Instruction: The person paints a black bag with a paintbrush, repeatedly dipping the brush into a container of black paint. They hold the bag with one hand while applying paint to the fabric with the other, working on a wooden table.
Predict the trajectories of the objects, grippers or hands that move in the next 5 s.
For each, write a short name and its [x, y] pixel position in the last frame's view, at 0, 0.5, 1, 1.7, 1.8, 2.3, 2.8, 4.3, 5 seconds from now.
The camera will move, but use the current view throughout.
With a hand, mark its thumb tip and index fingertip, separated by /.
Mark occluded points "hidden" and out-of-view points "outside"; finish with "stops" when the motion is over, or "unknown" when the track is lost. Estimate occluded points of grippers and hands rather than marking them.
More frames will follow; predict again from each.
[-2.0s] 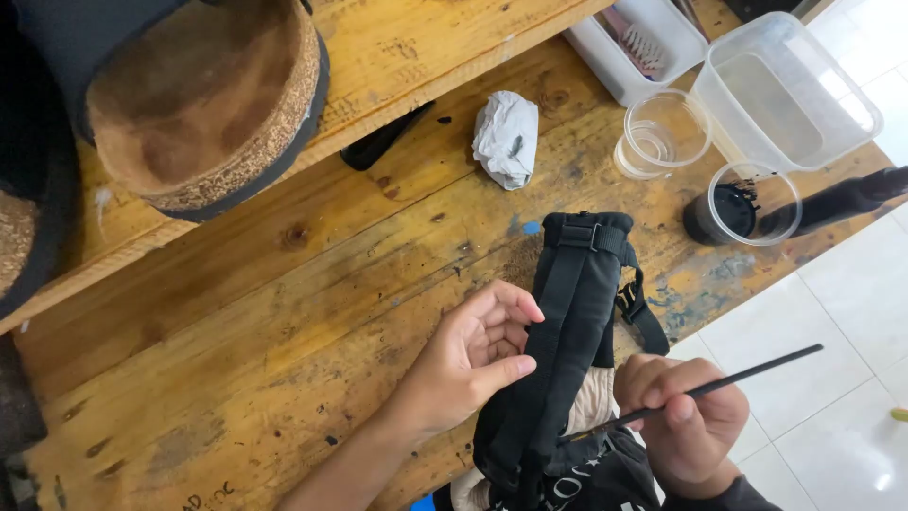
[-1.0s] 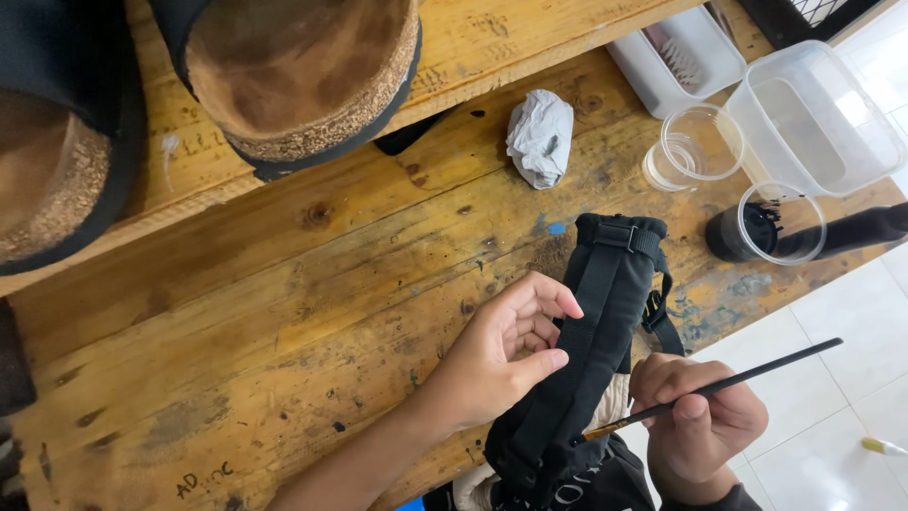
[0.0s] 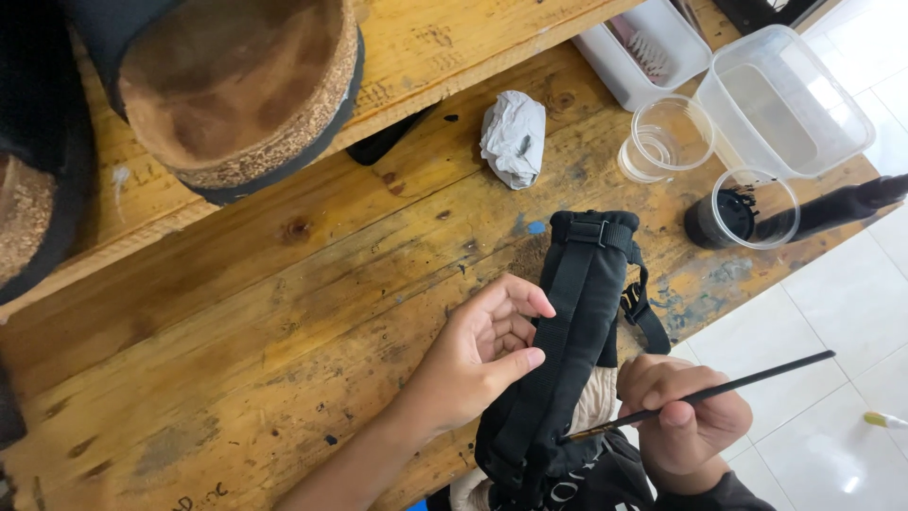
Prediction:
black bag with padded straps: [563, 348] [567, 349] [572, 350] [574, 349] [573, 349] [584, 360] [572, 364] [565, 348] [556, 351]
thin black paintbrush: [697, 396] [705, 406] [720, 419] [722, 412] [727, 410] [734, 442] [726, 442] [703, 428] [626, 457]
left hand: [544, 356]/[548, 321] [546, 355]/[549, 320] [548, 353]/[547, 317] [550, 354]/[549, 318] [549, 354]/[547, 318] [561, 376]/[588, 351] [555, 381]/[587, 350] [503, 373]/[565, 311] [500, 371]/[563, 324]
right hand: [675, 407]/[649, 402] [678, 417]/[657, 406] [701, 425]/[674, 418] [689, 420]/[665, 411] [691, 416]/[669, 406] [691, 456]/[668, 437] [675, 456]/[659, 436] [655, 429]/[651, 418] [571, 443]/[573, 425]

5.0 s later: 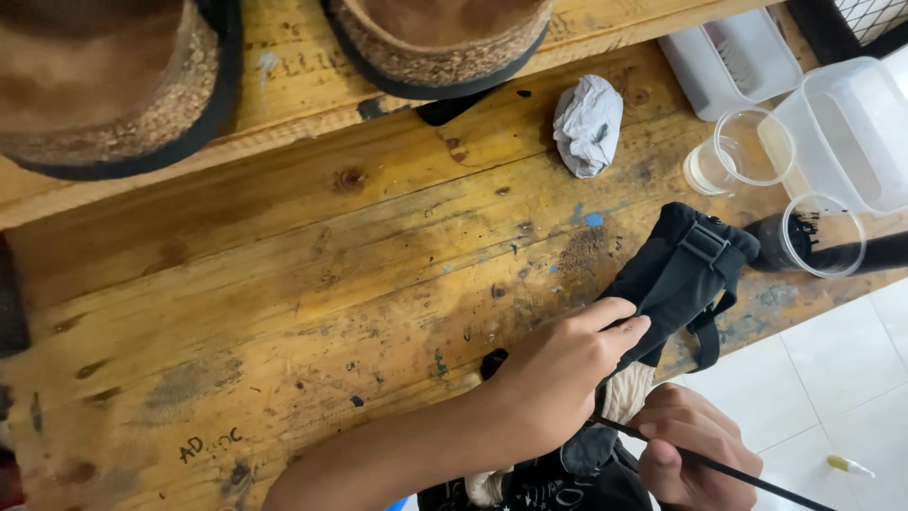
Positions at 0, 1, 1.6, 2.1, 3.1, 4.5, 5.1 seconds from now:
black bag with padded straps: [634, 348] [629, 349] [665, 355] [670, 369] [665, 374] [615, 331] [623, 334]
thin black paintbrush: [714, 466] [714, 463] [773, 422] [723, 376] [746, 394] [783, 410] [783, 489]
left hand: [569, 361]/[644, 322] [569, 350]/[641, 320] [610, 375]/[650, 342] [627, 393]/[655, 365] [651, 363]/[641, 350] [607, 305]/[592, 300] [620, 320]/[598, 312]
right hand: [653, 444]/[648, 426] [695, 452]/[678, 433] [734, 382]/[740, 388] [685, 371]/[705, 386] [705, 388]/[730, 423] [772, 416]/[768, 399] [796, 506]/[735, 470]

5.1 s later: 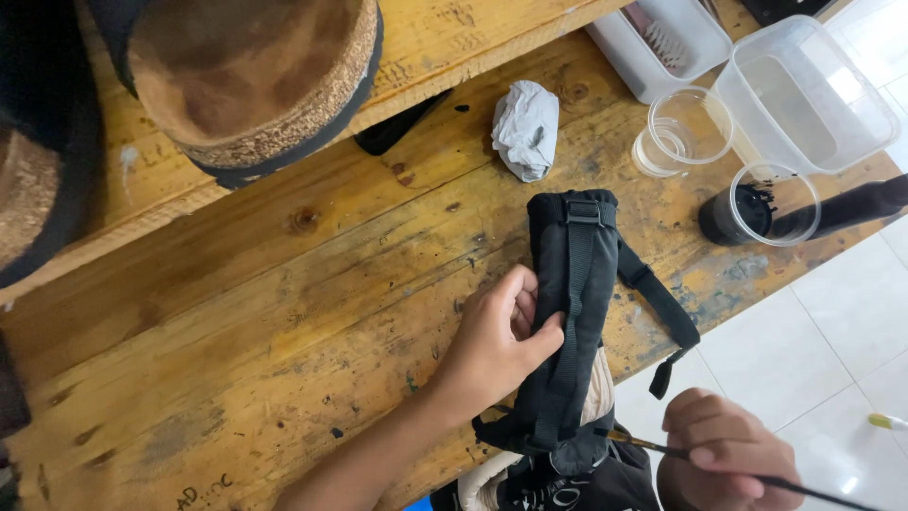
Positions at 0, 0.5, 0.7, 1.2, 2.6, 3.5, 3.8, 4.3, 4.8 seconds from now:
thin black paintbrush: [738, 471] [865, 321] [878, 283] [839, 232] [814, 361] [724, 446] [705, 465] [683, 473] [636, 487]
left hand: [563, 321]/[541, 316] [558, 318]/[532, 315] [555, 314]/[527, 315] [553, 319]/[530, 315] [571, 331]/[542, 327] [560, 339]/[530, 335] stops
right hand: [748, 487]/[694, 456] [902, 326]/[879, 320] [870, 256]/[839, 250] [829, 212]/[815, 213] [834, 360]/[791, 359] [698, 439]/[673, 433] [691, 465]/[659, 453] [677, 479]/[656, 471] [646, 489]/[653, 488]

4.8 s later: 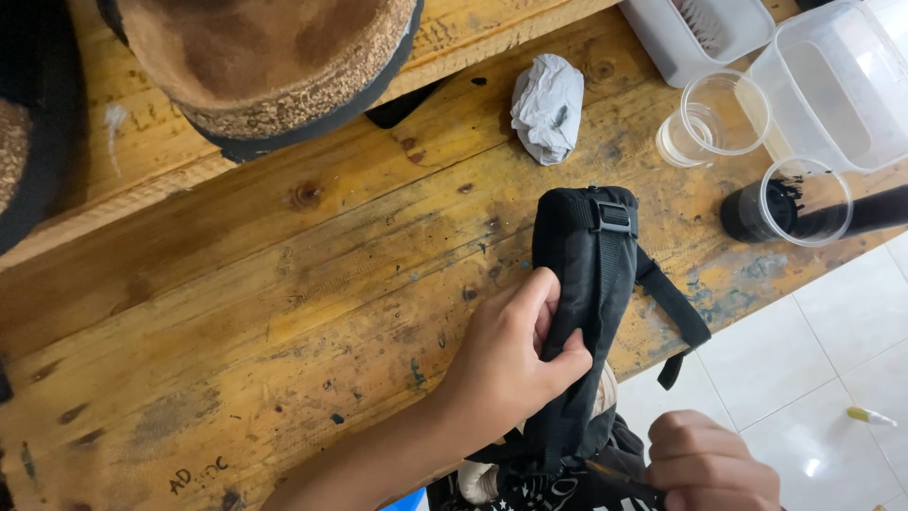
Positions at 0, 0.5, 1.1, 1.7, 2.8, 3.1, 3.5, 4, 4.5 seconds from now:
thin black paintbrush: [657, 497] [666, 483] [650, 495] [648, 495] [654, 491] [635, 502] [634, 500] [648, 492] [661, 483]
right hand: [668, 501]/[674, 498] [658, 487]/[676, 487] [656, 500]/[662, 498] [643, 496]/[649, 505] [652, 495]/[661, 501] [638, 506]/[633, 498] [643, 507]/[634, 497] [642, 493]/[654, 507] [662, 487]/[674, 505]

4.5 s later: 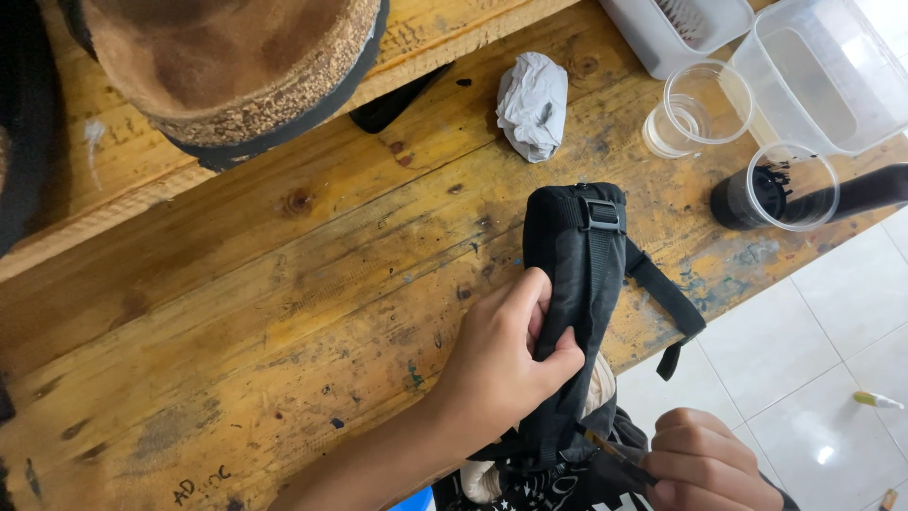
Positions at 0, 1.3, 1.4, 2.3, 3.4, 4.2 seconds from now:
thin black paintbrush: [650, 471] [649, 467] [664, 452] [876, 211] [796, 409] [771, 404]
left hand: [570, 335]/[541, 330] [570, 332]/[544, 327] [570, 333]/[542, 328] [562, 313]/[534, 311] [571, 313]/[547, 310] [574, 319]/[547, 314]
right hand: [650, 475]/[663, 493] [675, 487]/[656, 474] [678, 455]/[679, 470] [865, 192]/[837, 194] [784, 418]/[736, 417] [747, 413]/[701, 412]

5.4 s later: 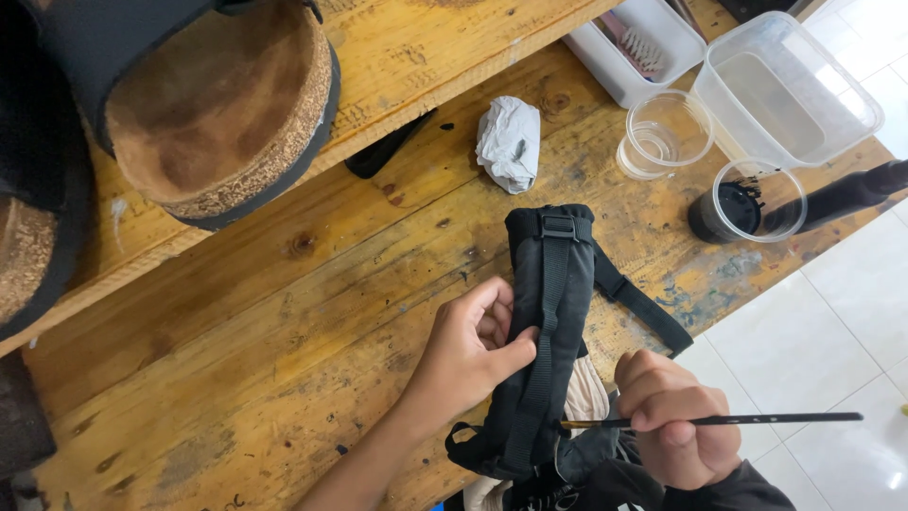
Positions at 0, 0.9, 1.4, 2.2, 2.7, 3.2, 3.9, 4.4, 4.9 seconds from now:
black bag with padded straps: [548, 349] [547, 350] [548, 351] [548, 354] [547, 354] [542, 344] [526, 328] [526, 329] [543, 333]
thin black paintbrush: [709, 420] [725, 440] [729, 439] [733, 462] [737, 460] [894, 260] [840, 216] [834, 213] [829, 304]
left hand: [540, 336]/[513, 331] [540, 335]/[513, 334] [538, 337]/[518, 332] [540, 337]/[522, 331] [539, 337]/[524, 331] [525, 314]/[523, 310] [499, 297]/[511, 290] [503, 299]/[515, 290] [510, 296]/[522, 288]
right hand: [673, 423]/[638, 424] [693, 442]/[654, 437] [703, 441]/[660, 431] [714, 468]/[663, 452] [717, 462]/[669, 449] [883, 239]/[834, 233] [821, 197]/[790, 206] [820, 198]/[790, 208] [876, 310]/[833, 300]

